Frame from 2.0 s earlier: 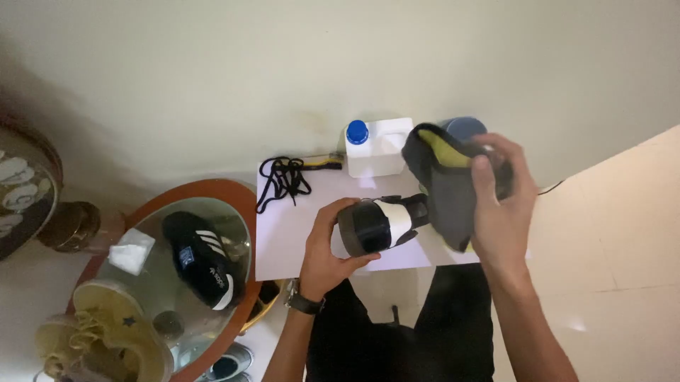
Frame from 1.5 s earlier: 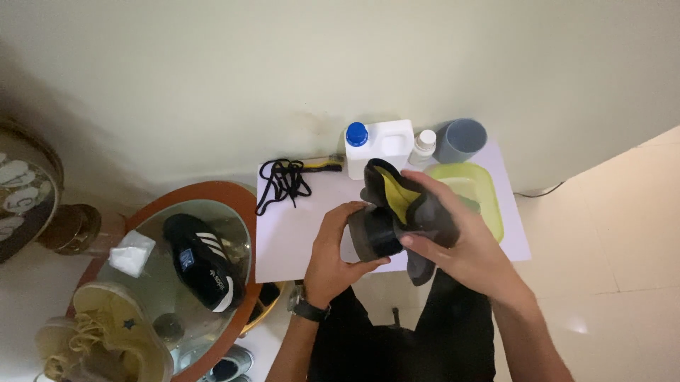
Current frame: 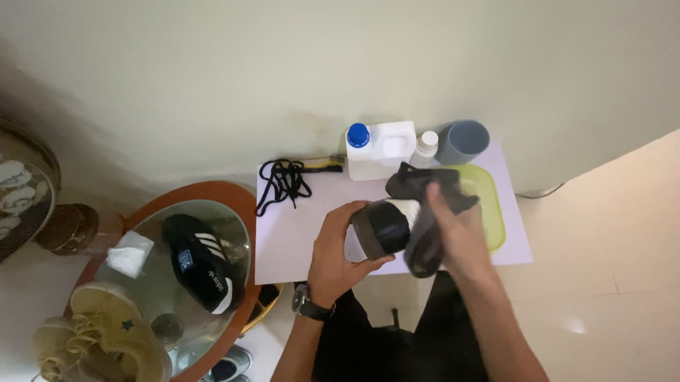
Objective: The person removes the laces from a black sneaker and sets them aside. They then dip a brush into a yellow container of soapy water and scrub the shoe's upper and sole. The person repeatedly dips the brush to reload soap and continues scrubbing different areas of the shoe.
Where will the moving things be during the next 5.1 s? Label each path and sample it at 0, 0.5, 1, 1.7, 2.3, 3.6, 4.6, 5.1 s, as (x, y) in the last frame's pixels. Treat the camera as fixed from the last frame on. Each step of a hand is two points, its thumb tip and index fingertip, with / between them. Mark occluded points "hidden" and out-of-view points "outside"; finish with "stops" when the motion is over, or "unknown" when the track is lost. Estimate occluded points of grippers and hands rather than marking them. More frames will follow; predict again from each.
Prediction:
black sneaker with white stripes: (382, 226) (388, 238) (381, 237) (347, 230) (343, 225) (308, 213) (334, 215) (351, 219)
gray and yellow cloth: (427, 210) (424, 226) (435, 227) (415, 230) (420, 233) (374, 236) stops
left hand: (394, 256)/(363, 202) (399, 268)/(373, 213) (380, 266)/(354, 222) (351, 258)/(329, 247) (347, 258)/(332, 255) (272, 242)/(247, 227) (277, 237)/(272, 212) (306, 227)/(294, 223)
right hand: (429, 189)/(425, 178) (399, 212)/(394, 196) (422, 203)/(417, 178) (429, 233)/(415, 205) (427, 250)/(417, 205) (384, 222)/(386, 196) (387, 224)/(385, 206) (402, 218)/(407, 195)

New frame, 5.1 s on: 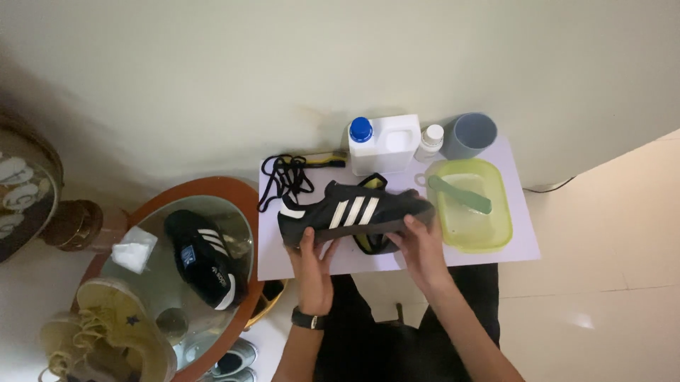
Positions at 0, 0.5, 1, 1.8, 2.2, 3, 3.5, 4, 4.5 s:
black sneaker with white stripes: (354, 214) (346, 231) (348, 245) (388, 209) (393, 211) (401, 207) (393, 211) (391, 214) (370, 222)
left hand: (307, 222)/(296, 217) (284, 221)/(274, 213) (285, 213)/(285, 197) (378, 251)/(344, 195) (369, 243)/(348, 194) (351, 266)/(329, 208) (342, 262)/(323, 210) (345, 253)/(337, 210) (355, 255)/(326, 200)
right hand: (406, 213)/(411, 190) (378, 259)/(398, 213) (411, 236)/(365, 233) (381, 239)/(396, 204) (389, 237)/(408, 201) (418, 219)/(407, 188) (417, 224)/(411, 192) (413, 235)/(403, 213) (364, 244)/(370, 214)

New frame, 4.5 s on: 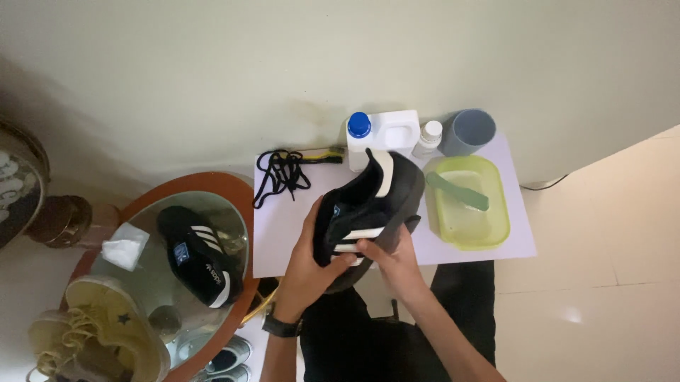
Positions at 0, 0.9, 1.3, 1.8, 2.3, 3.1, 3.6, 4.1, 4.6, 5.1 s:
black sneaker with white stripes: (368, 219) (373, 221) (375, 224) (390, 264) (340, 214) (350, 226) (347, 222) (351, 211) (368, 196) (382, 203)
gray and yellow cloth: (410, 223) (410, 223) (410, 223) (410, 223) (410, 223) (410, 223) (410, 223) (369, 226) (329, 182) (275, 218)
left hand: (353, 252)/(323, 196) (375, 238)/(359, 229) (353, 239)/(359, 214) (330, 225)/(306, 180) (274, 208)/(257, 196) (285, 216)/(295, 211) (350, 241)/(329, 209) (343, 231)/(319, 213) (364, 221)/(335, 201) (373, 225)/(345, 205)
right hand: (362, 241)/(368, 210) (361, 252)/(369, 217) (389, 239)/(384, 213) (378, 238)/(341, 277) (437, 199)/(386, 190) (418, 201)/(397, 192) (418, 198)/(399, 194) (367, 241)/(368, 212) (344, 250)/(349, 238) (317, 269)/(310, 250)

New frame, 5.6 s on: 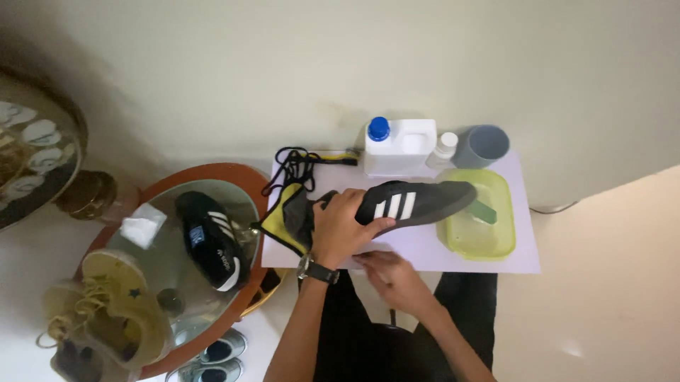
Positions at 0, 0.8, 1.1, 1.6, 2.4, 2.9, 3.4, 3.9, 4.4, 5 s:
black sneaker with white stripes: (399, 207) (385, 219) (395, 218) (388, 219) stops
green brush with white bristles: (478, 209) (478, 209) (478, 209) (476, 205) (475, 211) (467, 218) (475, 222) (477, 220) (485, 209) (468, 200)
left hand: (392, 220)/(371, 199) (383, 225)/(358, 205) (407, 188)/(408, 182) (457, 189)/(451, 184) (464, 180)/(464, 184) (455, 199)/(458, 199) (462, 212)/(468, 209) (463, 209)/(465, 205) (465, 194)/(463, 195) (448, 193)/(441, 189)
right hand: (366, 268)/(355, 258) (410, 235)/(403, 213) (414, 230)/(404, 210) (506, 223)/(502, 204) (513, 237)/(506, 201) (509, 239)/(506, 200) (509, 236)/(503, 201) (508, 239)/(506, 201) (525, 241)/(549, 211) (518, 237)/(530, 207)

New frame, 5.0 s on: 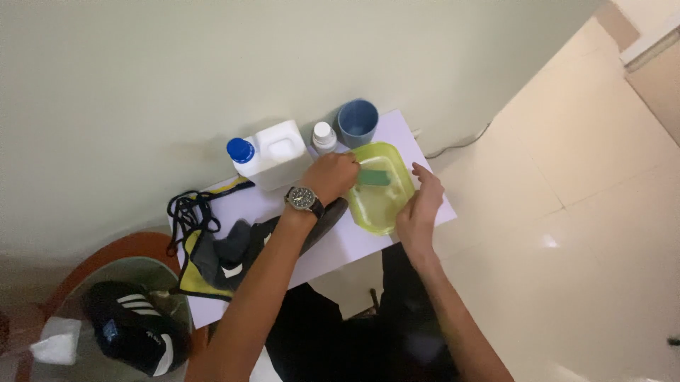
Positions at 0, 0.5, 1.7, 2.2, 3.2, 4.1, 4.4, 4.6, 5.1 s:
green brush with white bristles: (368, 177) (378, 172) hidden (369, 184) (375, 181) (361, 169) (262, 195) (192, 230) (161, 237)
left hand: (353, 176)/(345, 175) (361, 167)/(352, 173) (358, 149)/(356, 164) (364, 153)/(360, 166) (366, 173)/(354, 173) (352, 174)/(353, 168) (257, 202)/(265, 192) (198, 239)/(202, 230) (173, 237)/(179, 229)
right hand: (420, 196)/(416, 165) (421, 195)/(414, 165) (420, 196)/(414, 166) (421, 197)/(413, 167) (413, 195)/(399, 171) (419, 192)/(412, 167) (316, 218)/(296, 206) (243, 239)/(242, 231) (217, 236)/(213, 215)

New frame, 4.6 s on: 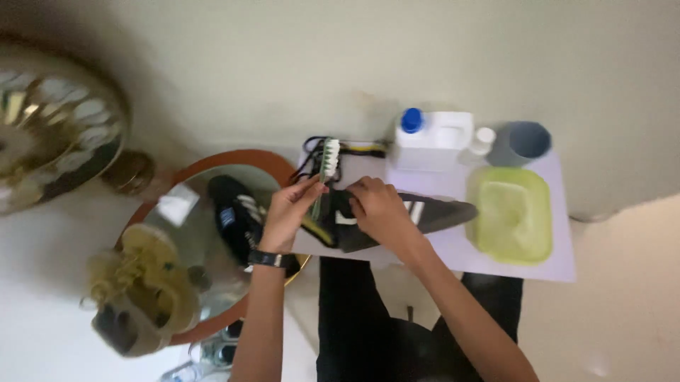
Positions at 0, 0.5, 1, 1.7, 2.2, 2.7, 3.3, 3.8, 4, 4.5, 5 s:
gray and yellow cloth: (322, 221) (316, 211) (307, 203) (319, 199) (321, 193) (329, 191) (333, 189) (333, 187) (332, 188) stops
green brush with white bristles: (326, 173) (300, 168) (317, 171) (335, 159) (350, 153) (351, 157) (354, 151) (353, 154) (352, 153) (349, 156) (342, 155)
left hand: (322, 183)/(322, 178) (302, 173)/(301, 170) (312, 176)/(314, 171) (311, 183)/(315, 160) (299, 185)/(311, 171) (329, 191)/(331, 178) (336, 189)/(340, 182) (330, 192)/(333, 190) (330, 195)/(336, 185) (313, 190)/(326, 183) (322, 186)/(323, 181)
right hand: (351, 200)/(350, 194) (327, 189)/(327, 171) (324, 176)/(328, 163) (324, 178)/(339, 163) (341, 173)/(349, 157) (343, 180)/(344, 163) (353, 171)/(344, 172) (351, 177)/(342, 180) (354, 174)/(341, 182) (342, 174)/(335, 171) (345, 176)/(335, 172)

